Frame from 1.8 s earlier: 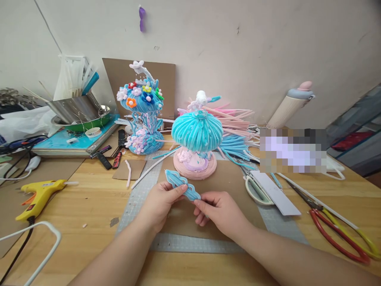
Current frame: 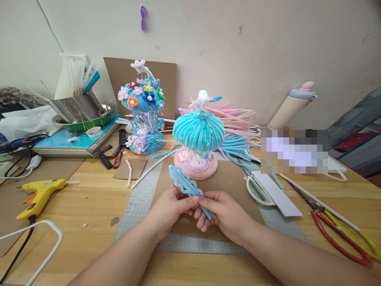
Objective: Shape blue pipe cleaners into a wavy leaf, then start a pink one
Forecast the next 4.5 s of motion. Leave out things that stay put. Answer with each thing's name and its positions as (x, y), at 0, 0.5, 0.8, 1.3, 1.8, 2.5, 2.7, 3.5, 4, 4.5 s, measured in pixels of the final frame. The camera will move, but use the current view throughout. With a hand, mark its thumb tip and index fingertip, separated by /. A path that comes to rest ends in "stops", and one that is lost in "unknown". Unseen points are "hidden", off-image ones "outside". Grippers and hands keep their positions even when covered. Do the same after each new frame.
blue wavy pipe cleaner leaf: (187, 185) (182, 195) (182, 188) (178, 188) (188, 206) (193, 218) (187, 224) (187, 227) (185, 235) (187, 236)
left hand: (202, 197)/(202, 206) (204, 214)/(206, 203) (200, 199)/(197, 200) (196, 191)/(194, 192) (197, 205)/(201, 210) (207, 214)/(199, 213) (205, 212)/(201, 212) (204, 214)/(206, 225) (204, 220)/(204, 233) (199, 221)/(202, 232)
right hand: (198, 196)/(196, 211) (197, 206)/(190, 221) (196, 200)/(193, 213) (197, 197)/(195, 209) (201, 208)/(206, 222) (204, 216)/(207, 224) (207, 217)/(208, 225) (212, 217)/(214, 225) (213, 222)/(215, 232) (213, 223)/(213, 231)

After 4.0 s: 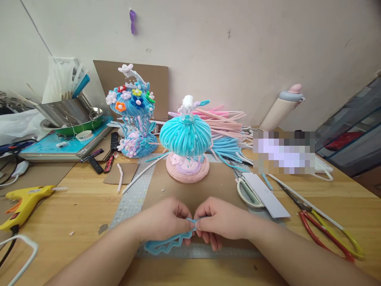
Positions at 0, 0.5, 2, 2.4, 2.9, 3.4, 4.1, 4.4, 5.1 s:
blue wavy pipe cleaner leaf: (173, 241) (175, 242) (186, 217) (179, 214) (176, 218) (174, 228) (167, 240) (165, 242) (171, 256)
left hand: (192, 226)/(192, 239) (187, 226)/(190, 238) (192, 221)/(189, 233) (190, 201)/(190, 212) (190, 198)/(191, 209) (192, 207)/(185, 216) (192, 213)/(182, 220) (190, 219)/(187, 225) (195, 237)/(184, 244)
right hand: (201, 228)/(202, 237) (201, 228)/(200, 237) (193, 212)/(196, 212) (192, 201)/(195, 211) (191, 199)/(196, 211) (188, 201)/(195, 215) (198, 216)/(193, 218) (197, 220)/(189, 217) (194, 230)/(202, 236)

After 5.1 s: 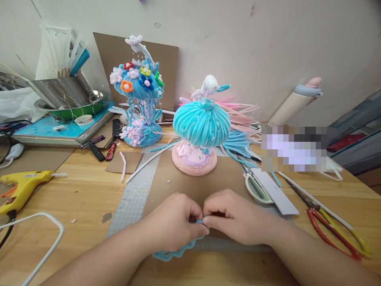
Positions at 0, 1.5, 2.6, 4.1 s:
blue wavy pipe cleaner leaf: (182, 249) (180, 230) (194, 221) (185, 220)
left hand: (206, 230)/(194, 237) (207, 209)/(200, 216) (207, 231)/(195, 236) (205, 197)/(197, 206)
right hand: (206, 223)/(214, 230) (214, 209)/(207, 194) (206, 226)/(211, 228) (214, 190)/(210, 187)

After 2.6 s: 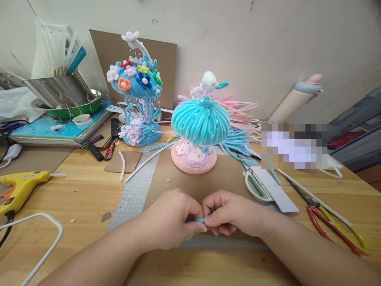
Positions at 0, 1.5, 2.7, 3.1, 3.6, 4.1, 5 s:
blue wavy pipe cleaner leaf: (193, 220) (185, 219) (181, 178) (182, 179) (181, 173) (182, 176) (183, 178)
left hand: (206, 230)/(194, 235) (204, 196)/(196, 205) (195, 181)/(192, 186) (194, 176)/(191, 183) (205, 192)/(203, 185) (200, 187)/(200, 194) (202, 192)/(195, 202)
right hand: (206, 225)/(211, 227) (213, 189)/(209, 186) (198, 192)/(199, 200) (200, 192)/(200, 200) (206, 191)/(203, 199) (203, 196)/(200, 203) (204, 205)/(207, 212)

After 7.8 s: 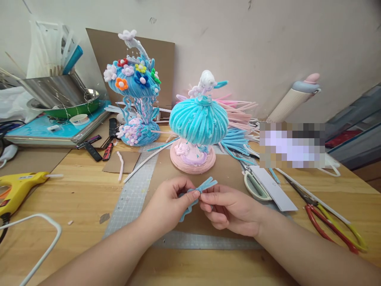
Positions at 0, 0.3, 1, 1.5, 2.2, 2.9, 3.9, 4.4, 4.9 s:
blue wavy pipe cleaner leaf: (188, 205) (183, 226) (185, 226) (177, 231) (191, 210) (188, 228) (193, 204) (188, 207) (195, 212)
left hand: (201, 191)/(197, 200) (208, 214)/(201, 222) (203, 221)/(193, 227) (202, 217)/(195, 222) (202, 213)/(201, 220) (200, 217)/(196, 226) (195, 203)/(196, 210) (197, 203)/(193, 212) (200, 212)/(197, 220)
right hand: (202, 198)/(205, 203) (203, 223)/(208, 224) (202, 217)/(202, 217) (202, 214)/(202, 211) (202, 205)/(204, 213) (202, 221)/(207, 226) (199, 202)/(199, 205) (197, 202)/(199, 203) (199, 208)/(203, 209)

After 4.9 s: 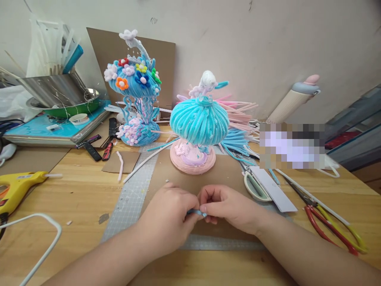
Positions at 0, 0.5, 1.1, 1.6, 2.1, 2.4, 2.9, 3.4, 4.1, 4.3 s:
blue wavy pipe cleaner leaf: (195, 213) (198, 215) (196, 218) (171, 231) (186, 180) (187, 181) (184, 176) (180, 175) (176, 172) (177, 169)
left hand: (200, 212)/(197, 221) (198, 215)/(198, 223) (196, 220)/(193, 229) (195, 201)/(196, 218) (205, 202)/(200, 203) (205, 203)/(200, 210) (206, 195)/(202, 202) (203, 189)/(196, 197) (204, 191)/(201, 192) (204, 190)/(201, 190)
right hand: (199, 208)/(203, 209) (202, 219)/(206, 223) (205, 224)/(212, 230) (206, 225)/(209, 234) (206, 203)/(204, 213) (203, 214)/(200, 222) (201, 202)/(203, 211) (201, 198)/(201, 210) (199, 192)/(198, 203) (201, 194)/(200, 205)

